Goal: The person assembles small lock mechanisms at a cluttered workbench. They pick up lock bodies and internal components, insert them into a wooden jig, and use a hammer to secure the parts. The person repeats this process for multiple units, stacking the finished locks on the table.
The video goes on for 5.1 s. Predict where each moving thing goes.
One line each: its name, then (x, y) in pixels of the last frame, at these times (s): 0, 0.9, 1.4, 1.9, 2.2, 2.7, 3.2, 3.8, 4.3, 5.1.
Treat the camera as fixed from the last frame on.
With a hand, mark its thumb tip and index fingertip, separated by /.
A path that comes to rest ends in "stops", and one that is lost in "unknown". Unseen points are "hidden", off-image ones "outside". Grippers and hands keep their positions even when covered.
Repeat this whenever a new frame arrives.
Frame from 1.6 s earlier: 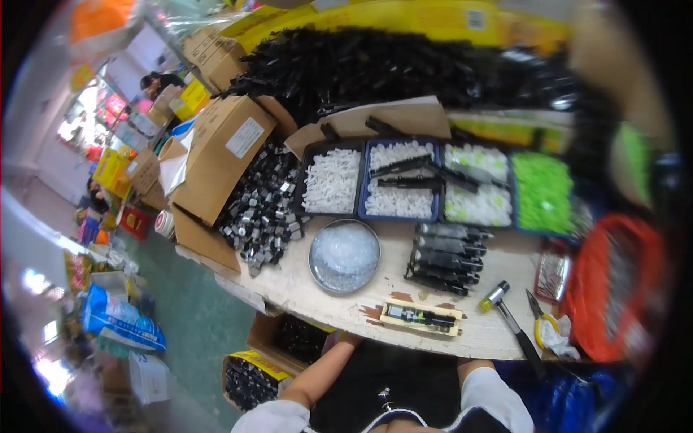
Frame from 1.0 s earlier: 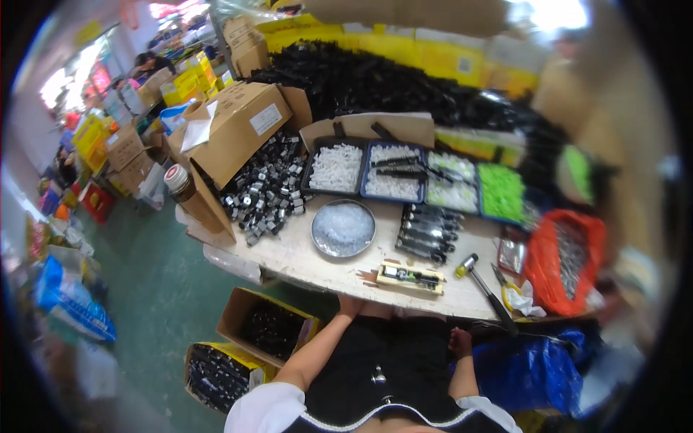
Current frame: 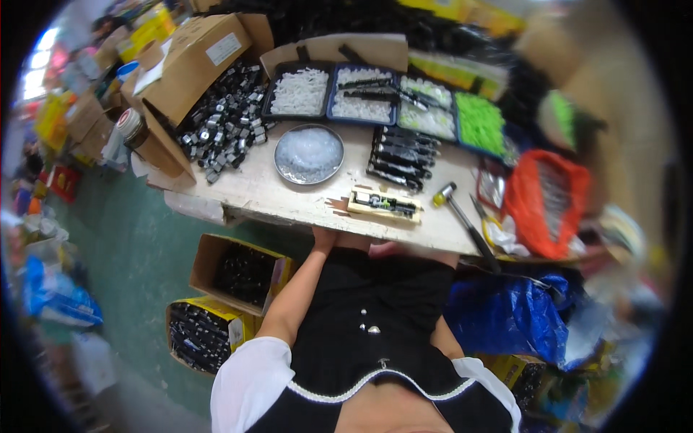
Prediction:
small white plastic pin: hidden hidden hidden hidden hidden hidden hidden (297, 80) (301, 81) (309, 104)
left hand: (340, 213)/(335, 207) (306, 115)/(304, 110) (314, 89)/(312, 84) (310, 90)/(305, 78) (297, 91)/(291, 77) (296, 88)/(295, 82) (305, 91)/(302, 79) (302, 82)/(303, 80) (304, 85)/(303, 79) (306, 101)/(307, 98)
right hand: (426, 287)/(428, 290) (435, 274)/(436, 276) (467, 252)/(465, 248) (489, 234)/(489, 234) (500, 233)/(501, 232) (545, 185)/(545, 182) (535, 168)/(537, 163) (561, 205)/(565, 206) (562, 205)/(565, 203) (553, 195)/(555, 192)

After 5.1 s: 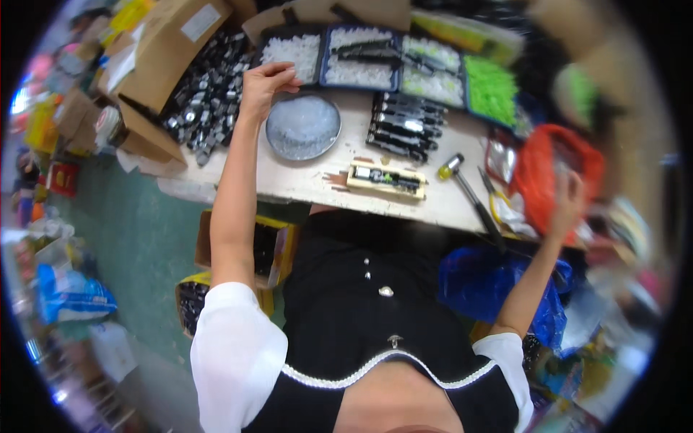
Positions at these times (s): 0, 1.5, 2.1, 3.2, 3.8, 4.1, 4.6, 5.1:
small white plastic pin: (296, 73) (362, 157) (377, 166) hidden hidden hidden hidden hidden
thin metal spring: hidden (400, 165) (395, 170) (418, 184) (407, 180) stops
left hand: (292, 70)/(293, 65) (356, 159)/(359, 149) (373, 170)/(376, 164) (378, 181)/(380, 165) (382, 183)/(384, 166) (383, 182)/(383, 167) (383, 182)/(383, 181) (383, 185)/(385, 181)
right hand: (564, 176)/(567, 173) (404, 174)/(404, 165) (403, 178)/(403, 168) (430, 184)/(425, 183) (419, 181)/(415, 182) (417, 182)/(414, 183) (412, 183)/(420, 184) (417, 169)/(426, 169)

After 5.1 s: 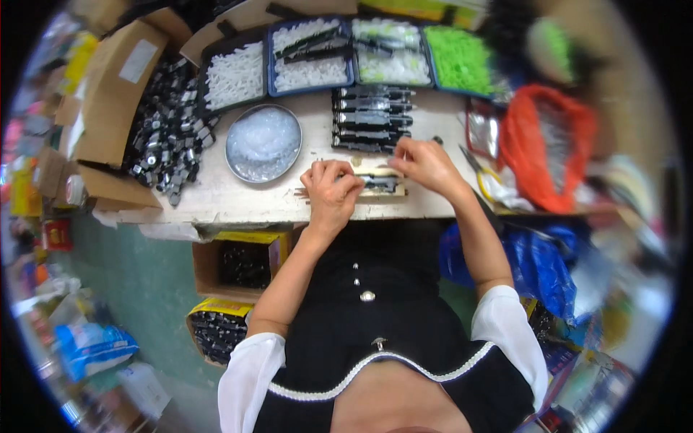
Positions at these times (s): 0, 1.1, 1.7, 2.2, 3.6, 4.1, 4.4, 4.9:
hammer with yellow tip: (469, 186) (469, 186) (469, 186) (456, 186) (432, 206) (397, 188) (387, 187) (461, 192)
black lock cover: hidden (390, 142) (353, 180) (364, 180) (357, 179) (357, 179) (357, 179) (365, 179)
left hand: (359, 187)/(361, 183) (347, 191)/(335, 164) (338, 191)/(328, 160) (333, 190)/(342, 165) (334, 180)/(356, 151) (333, 184)/(319, 140) (319, 195)/(301, 156) (346, 185)/(358, 163)
right hand: (393, 163)/(403, 160) (399, 156)/(397, 134) (369, 188)/(361, 170) (431, 166)/(436, 147) (410, 194)/(408, 181) (367, 172)/(364, 163) (355, 173)/(350, 161) (448, 172)/(447, 157)

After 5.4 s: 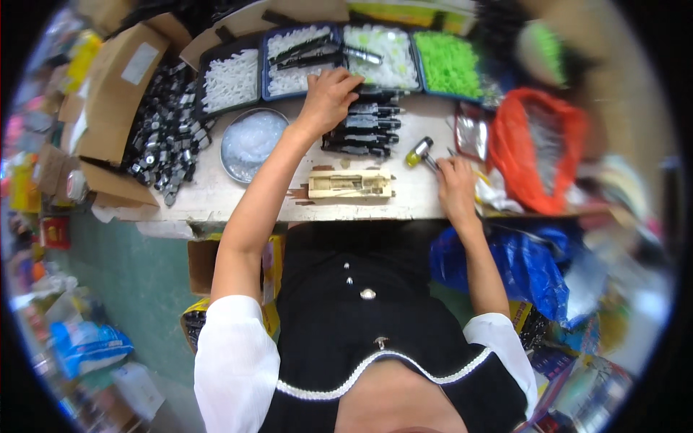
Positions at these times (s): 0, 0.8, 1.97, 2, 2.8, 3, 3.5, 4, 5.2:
black lock body: (357, 53) (359, 51) (342, 184) (342, 183) (341, 184) (342, 184) (344, 183) (351, 185) (351, 185)
left hand: (353, 96)/(364, 82) (186, 183)/(179, 176) (202, 188)/(198, 180) (203, 189)/(198, 180) (326, 185)/(330, 171) (322, 181)/(320, 173) (323, 172)/(319, 166) (300, 80)/(292, 75) (296, 57)/(296, 51)
right hand: (444, 173)/(441, 162) (379, 58)/(374, 49) (336, 192)/(330, 182) (334, 193)/(326, 183) (350, 182)/(346, 175) (350, 182)/(347, 179) (355, 178)/(351, 176) (475, 128)/(474, 124) (480, 126)/(477, 122)

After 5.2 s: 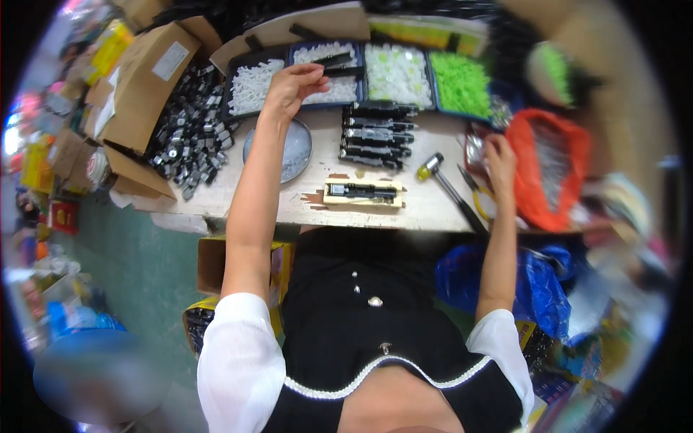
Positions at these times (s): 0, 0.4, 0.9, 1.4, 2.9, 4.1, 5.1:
small white plastic gear: (324, 74) (360, 163) (357, 169) (351, 174) (348, 189) hidden hidden
short metal axle pin: hidden (380, 163) (361, 167) (353, 171) (351, 188) hidden hidden
left hand: (319, 71)/(320, 65) (351, 158)/(357, 152) (346, 170)/(352, 159) (341, 178)/(345, 166) (341, 186)/(341, 176) (344, 189)/(344, 177) (375, 79)/(375, 78)
right hand: (489, 144)/(486, 141) (387, 168)/(387, 163) (368, 168)/(369, 164) (359, 169)/(361, 166) (359, 187)/(359, 185) (364, 186)/(359, 181) (478, 156)/(476, 151)

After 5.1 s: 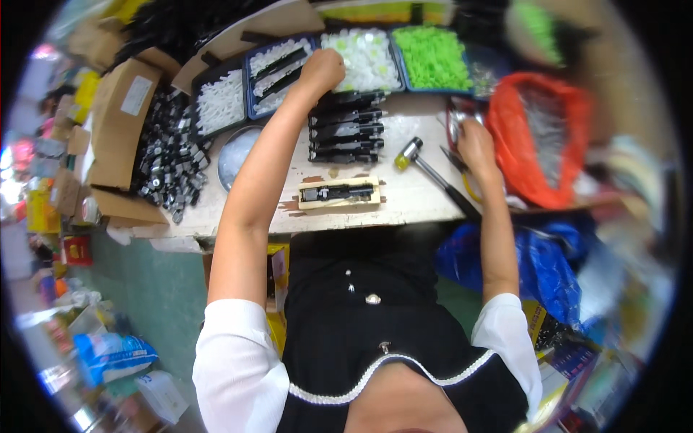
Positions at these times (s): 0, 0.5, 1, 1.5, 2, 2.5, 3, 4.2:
small white plastic wheel: hidden (342, 60) (347, 151) (343, 180) (336, 181) (330, 184) (326, 182) hidden
short metal axle pin: hidden hidden hidden (345, 174) (339, 176) (333, 179) (327, 178) hidden
left hand: (338, 68)/(339, 67) (342, 63)/(343, 57) (340, 150)/(340, 144) (340, 184)/(336, 179) (332, 189)/(330, 184) (328, 191)/(328, 186) (322, 187)/(322, 183) (356, 187)/(352, 175)
right hand: (465, 131)/(463, 126) (469, 127)/(468, 123) (395, 138)/(392, 137) (346, 161)/(344, 165) (340, 168)/(340, 170) (333, 170)/(334, 171) (337, 174)/(332, 168) (423, 153)/(422, 149)

